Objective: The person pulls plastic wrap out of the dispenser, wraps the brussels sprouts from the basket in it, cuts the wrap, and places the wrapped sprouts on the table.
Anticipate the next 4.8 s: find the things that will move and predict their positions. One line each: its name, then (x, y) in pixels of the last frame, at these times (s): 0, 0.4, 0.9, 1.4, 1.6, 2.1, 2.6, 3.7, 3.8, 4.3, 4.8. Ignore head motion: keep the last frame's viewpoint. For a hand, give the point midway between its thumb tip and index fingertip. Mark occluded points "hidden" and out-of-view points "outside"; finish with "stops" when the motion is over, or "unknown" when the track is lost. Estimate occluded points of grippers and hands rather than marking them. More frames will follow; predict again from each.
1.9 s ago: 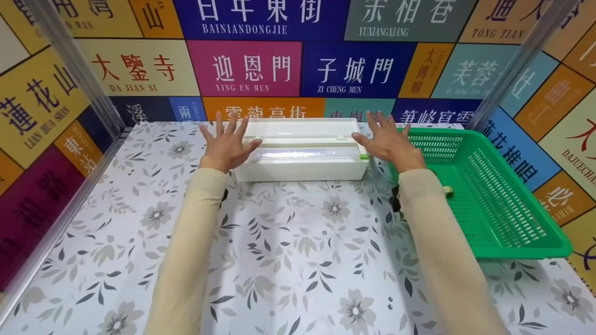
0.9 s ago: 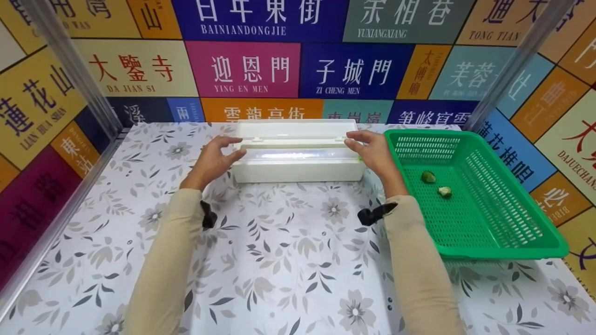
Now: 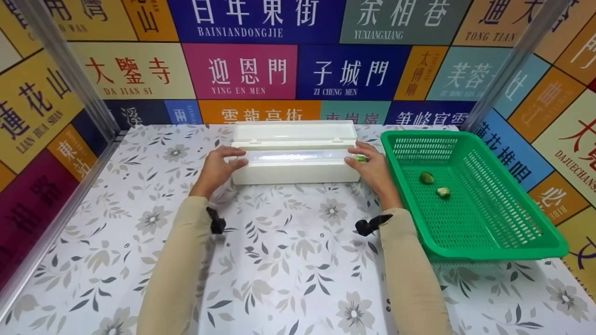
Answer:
clear plastic wrap: (297, 158) (297, 158) (296, 157) (296, 153) (297, 152) (298, 150) (297, 149) (298, 143) (298, 143) (297, 141) (298, 136)
left hand: (253, 153) (252, 154) (250, 153) (249, 143) (249, 141) (252, 139) (252, 138) (249, 125) (249, 124) (248, 120) (248, 111)
right hand: (353, 150) (352, 153) (354, 150) (353, 140) (354, 137) (353, 131) (352, 132) (359, 128) (359, 127) (361, 120) (364, 112)

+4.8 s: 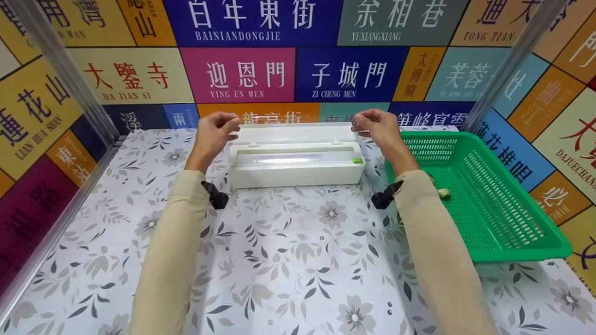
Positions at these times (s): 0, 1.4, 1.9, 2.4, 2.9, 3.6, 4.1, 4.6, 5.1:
clear plastic wrap: (296, 139) (298, 122) (299, 119) (300, 120) (300, 121) (299, 116) (301, 138) (291, 158) (293, 203)
left hand: (246, 115) (239, 84) (237, 78) (237, 79) (236, 84) (228, 75) (229, 109) (221, 128) (229, 210)
right hand: (362, 113) (373, 84) (376, 79) (380, 84) (383, 91) (386, 79) (394, 117) (362, 171) (364, 213)

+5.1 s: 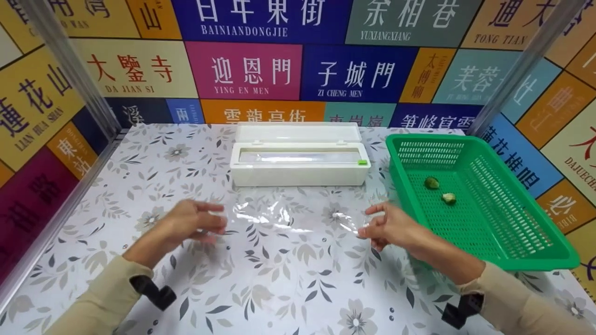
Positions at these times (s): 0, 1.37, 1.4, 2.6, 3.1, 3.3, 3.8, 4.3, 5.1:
left hand: (231, 208) (245, 246) stops
right hand: (368, 216) (369, 245) (369, 245) (370, 245) (373, 237) (374, 233) (394, 187) (448, 133) (460, 145)

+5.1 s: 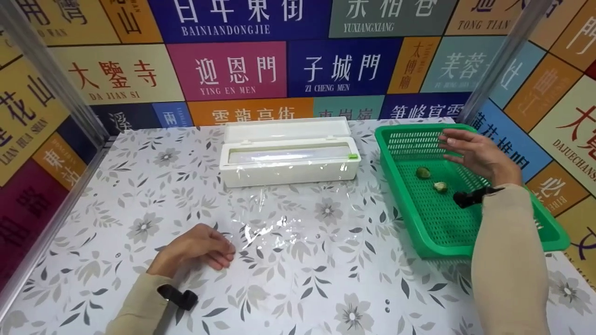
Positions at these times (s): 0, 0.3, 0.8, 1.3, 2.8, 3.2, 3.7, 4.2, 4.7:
green brussels sprout: (423, 173) (423, 173) (423, 173) (421, 171) (397, 94) (373, 108) (349, 129) (319, 163) (305, 182)
right hand: (448, 133) (437, 145) (429, 158) (425, 162) (402, 85) (379, 97) (354, 120) (327, 155) (311, 176)

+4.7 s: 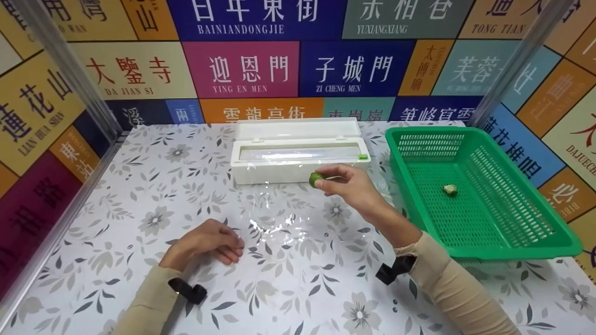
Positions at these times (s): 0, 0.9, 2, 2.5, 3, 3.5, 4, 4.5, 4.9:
clear plastic wrap: (302, 206) (300, 205) (302, 205) (301, 205) (300, 204) (300, 201) (299, 199) (298, 193) (300, 193)
green brussels sprout: (317, 180) (304, 216) (304, 226) (304, 226) (304, 226) (304, 226) (304, 226) (301, 213) (303, 214)
left hand: (248, 241) (248, 240) (249, 240) (249, 239) (249, 240) (246, 226) (247, 232) (247, 222) (251, 213)
right hand: (322, 174) (310, 210) (335, 224) (354, 231) (357, 234) (354, 227) (355, 221) (355, 210) (355, 203)

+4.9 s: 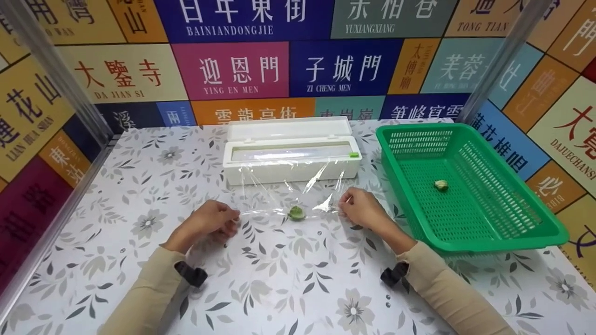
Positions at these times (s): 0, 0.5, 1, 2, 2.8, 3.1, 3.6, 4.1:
clear plastic wrap: (292, 192) (292, 190) (294, 190) (294, 187) (294, 183) (294, 182) stops
green brussels sprout: (296, 213) (297, 213) (297, 213) (297, 208) (295, 201) (297, 199) (298, 194) (297, 191)
left hand: (244, 213) (245, 213) (285, 206) (298, 204) (299, 200) (299, 197) (299, 191) (300, 188)
right hand: (347, 201) (344, 195) (328, 201) (307, 206) (305, 197) (306, 196) (307, 191) (307, 187)

